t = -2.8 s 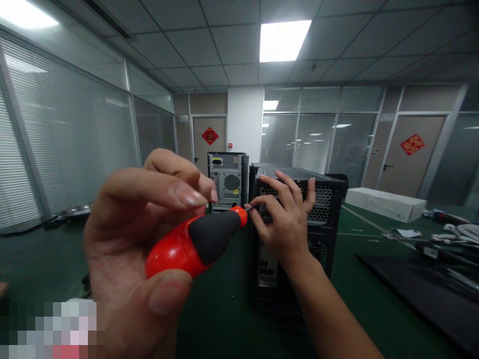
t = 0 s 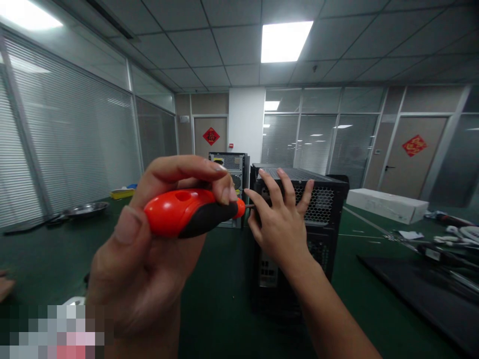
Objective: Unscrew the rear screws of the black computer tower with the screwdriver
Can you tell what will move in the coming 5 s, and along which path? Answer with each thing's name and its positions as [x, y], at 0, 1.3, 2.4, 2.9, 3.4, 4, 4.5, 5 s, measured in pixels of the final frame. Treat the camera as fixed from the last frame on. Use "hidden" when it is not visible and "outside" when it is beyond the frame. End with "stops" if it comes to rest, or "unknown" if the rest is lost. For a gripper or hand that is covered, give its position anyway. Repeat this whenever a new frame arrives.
red and black screwdriver: [198, 212] hidden hidden hidden [193, 231] [193, 222] [182, 229] hidden

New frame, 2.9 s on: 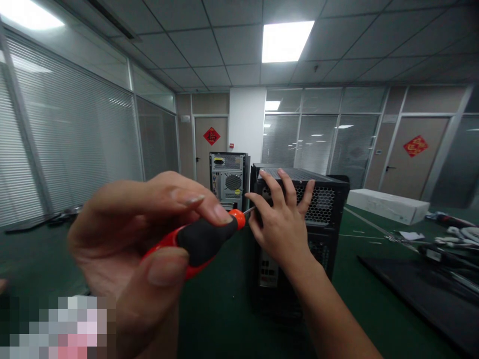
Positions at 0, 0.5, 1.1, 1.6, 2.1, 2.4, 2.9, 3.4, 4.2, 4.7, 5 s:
red and black screwdriver: hidden [196, 229] [195, 221] [185, 227] hidden [208, 235] hidden hidden hidden [198, 214] [199, 224]

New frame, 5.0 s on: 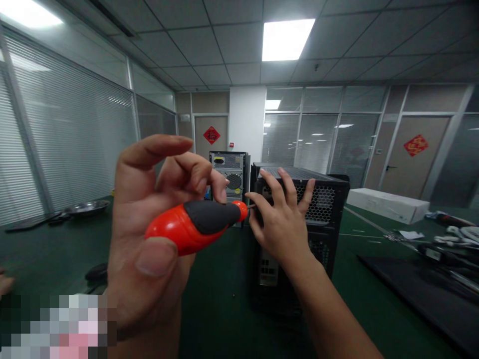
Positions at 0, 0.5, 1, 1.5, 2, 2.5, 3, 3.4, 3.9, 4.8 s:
red and black screwdriver: [201, 222] hidden [195, 208] [199, 218] [184, 261] hidden [212, 242] hidden hidden [194, 280]

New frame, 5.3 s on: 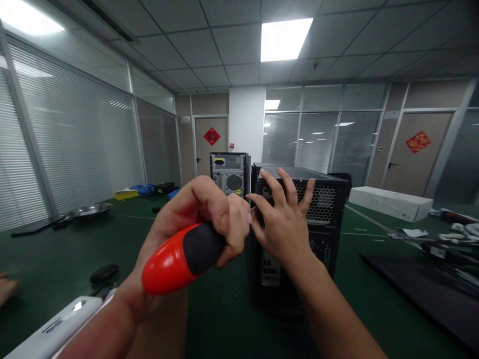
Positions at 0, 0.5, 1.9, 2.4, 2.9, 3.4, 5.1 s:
red and black screwdriver: [195, 251] [186, 227] [203, 244] [203, 231] [203, 244] [211, 271] [191, 247]

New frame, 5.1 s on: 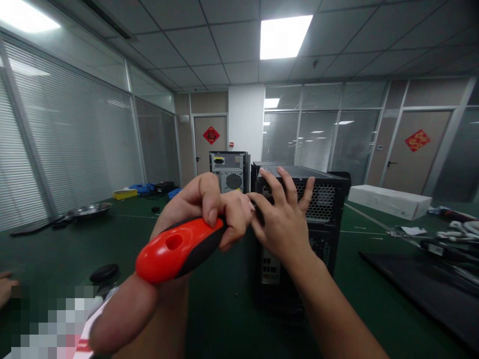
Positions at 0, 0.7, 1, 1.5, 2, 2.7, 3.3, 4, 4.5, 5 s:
red and black screwdriver: [192, 245] [196, 247] [194, 231] [186, 230] [197, 246] [197, 239] [187, 223] [196, 231] [198, 244] [187, 227]

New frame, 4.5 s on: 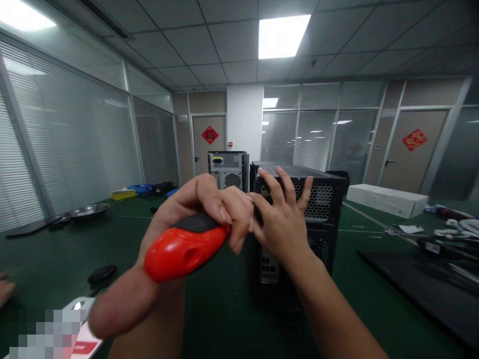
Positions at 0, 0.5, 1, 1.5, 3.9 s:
red and black screwdriver: [195, 245] [183, 229] [188, 227] [194, 230] hidden

